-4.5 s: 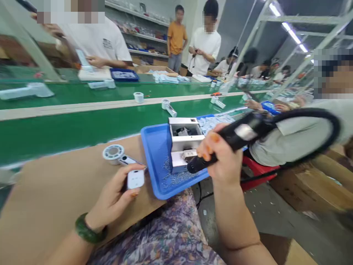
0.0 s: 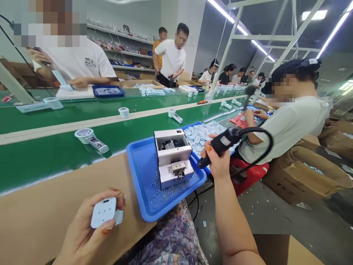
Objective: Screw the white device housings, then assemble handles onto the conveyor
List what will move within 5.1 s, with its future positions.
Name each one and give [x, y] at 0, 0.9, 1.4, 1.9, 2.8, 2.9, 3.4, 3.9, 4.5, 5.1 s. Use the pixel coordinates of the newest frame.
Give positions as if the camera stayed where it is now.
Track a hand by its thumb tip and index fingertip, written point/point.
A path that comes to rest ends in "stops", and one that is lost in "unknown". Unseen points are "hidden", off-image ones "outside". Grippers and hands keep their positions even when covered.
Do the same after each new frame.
black electric screwdriver: [221, 145] [189, 149] [197, 142] [224, 149] [199, 160] [199, 160] [218, 157] [229, 155] [213, 144] [209, 144]
white handheld fan housing: hidden [118, 205] [118, 207] [121, 213] [114, 210] [112, 211] [112, 209] [114, 205] [116, 201] [116, 203]
small pale blue end cap: hidden [116, 206] [118, 207] [132, 207] [131, 205] [131, 206] [131, 205] [122, 202] [111, 199] [112, 200]
right hand: [204, 146]/[208, 139] [169, 152]/[176, 151] [172, 145]/[180, 146] [178, 153]/[190, 154] [111, 185]/[157, 172] [108, 184]/[154, 171] unknown

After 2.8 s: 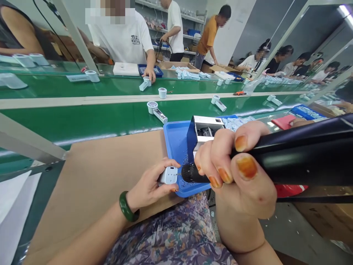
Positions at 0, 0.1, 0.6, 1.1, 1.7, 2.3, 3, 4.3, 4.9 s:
black electric screwdriver: hidden hidden [302, 158] [313, 160] [275, 140] [268, 140] [296, 150] [273, 125] [280, 128]
white handheld fan housing: [169, 175] [168, 176] [165, 171] [167, 169] [170, 168] [169, 169] [175, 174] [170, 173] [167, 179]
small pale blue end cap: [172, 175] [172, 176] [171, 175] [163, 170] [155, 164] [156, 166] [168, 171] [170, 171] [170, 174]

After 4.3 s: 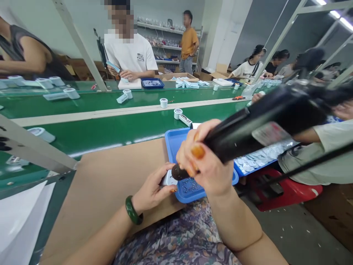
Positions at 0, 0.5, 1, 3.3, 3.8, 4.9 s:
black electric screwdriver: [248, 131] [247, 135] [223, 119] [233, 155] stops
white handheld fan housing: [169, 178] [167, 181] [165, 178] [180, 115] stops
white handheld fan housing: hidden hidden hidden hidden [173, 166] [146, 179]
small pale blue end cap: hidden hidden hidden [244, 157] [256, 151] [167, 170]
right hand: [187, 142]/[197, 143] [176, 159]/[188, 153] [180, 137]/[187, 135] [238, 152]/[235, 150] [250, 150]/[246, 149] [172, 186]/[162, 177]

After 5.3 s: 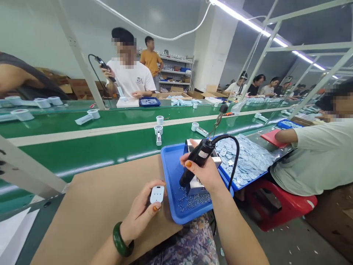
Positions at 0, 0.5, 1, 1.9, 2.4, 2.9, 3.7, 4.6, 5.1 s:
black electric screwdriver: [197, 160] [243, 164] [235, 159] [268, 172] [254, 162] [272, 165] [218, 154] [247, 165] [245, 160]
white handheld fan housing: [157, 196] [164, 198] [166, 195] [175, 198] [172, 194] [161, 190] [163, 191] [166, 196] [168, 197]
small pale blue end cap: [157, 194] [158, 197] [158, 197] [175, 199] [174, 198] [157, 185] [157, 187] [170, 196] [171, 197]
left hand: [158, 202]/[165, 187] [159, 201]/[165, 187] [159, 201]/[164, 187] [180, 208]/[181, 190] [178, 208]/[182, 191] [161, 191]/[164, 176] [160, 191]/[163, 179] [175, 206]/[176, 187] [176, 207]/[178, 189]
right hand: [185, 165]/[189, 148] [239, 158]/[237, 155] [223, 154]/[226, 154] [225, 167]/[234, 166] [190, 165]/[203, 167] [247, 157]/[251, 157] [206, 156]/[212, 153] [198, 162]/[213, 162] [176, 161]/[197, 162]

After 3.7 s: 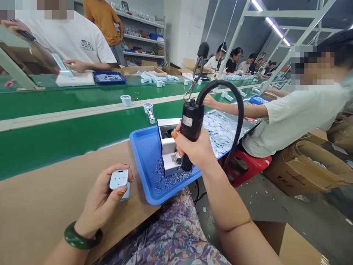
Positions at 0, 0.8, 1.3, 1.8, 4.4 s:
black electric screwdriver: [190, 132] [208, 140] [204, 135] [184, 123] [205, 129]
white handheld fan housing: [120, 183] [125, 188] [129, 189] [119, 185] [96, 124]
small pale blue end cap: [119, 179] [136, 185] [138, 185] [131, 183] hidden
left hand: [122, 182]/[127, 168] [141, 194]/[144, 173] [143, 195]/[147, 174] [135, 191]/[141, 169] [118, 181]/[122, 159]
right hand: [171, 135]/[179, 132] [130, 144]/[160, 141] [77, 148]/[139, 144] [49, 133]/[108, 140] [199, 135]/[198, 136]

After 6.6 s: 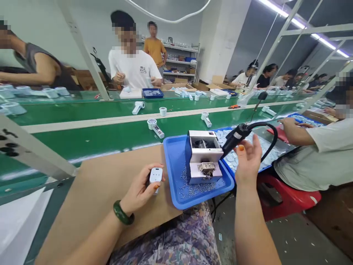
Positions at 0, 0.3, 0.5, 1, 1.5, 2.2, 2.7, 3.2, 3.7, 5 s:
black electric screwdriver: [235, 139] [234, 139] [246, 148] [254, 149] [231, 142] [224, 144] [280, 147] [246, 149] [249, 150] [249, 155]
white handheld fan housing: [156, 177] [158, 177] [156, 177] [158, 181] [156, 182] [156, 185] [175, 192] [162, 183] [172, 191] [169, 188]
small pale blue end cap: [156, 174] [158, 174] [155, 175] [157, 180] [155, 181] [157, 185] [182, 195] [164, 183] [177, 191] [173, 189]
left hand: [157, 180]/[160, 168] [159, 179]/[163, 166] [159, 179]/[163, 167] [160, 184]/[164, 173] [157, 186]/[162, 173] [164, 197]/[169, 179] [185, 202]/[190, 187] [166, 187]/[171, 176] [177, 198]/[182, 181] [174, 196]/[176, 179]
right hand: [232, 145]/[247, 133] [228, 136]/[227, 129] [242, 142]/[236, 137] [235, 144]/[232, 146] [209, 136]/[215, 138] [228, 132]/[230, 140] [264, 134]/[262, 139] [228, 141]/[230, 144] [228, 141]/[231, 146] [220, 148]/[227, 150]

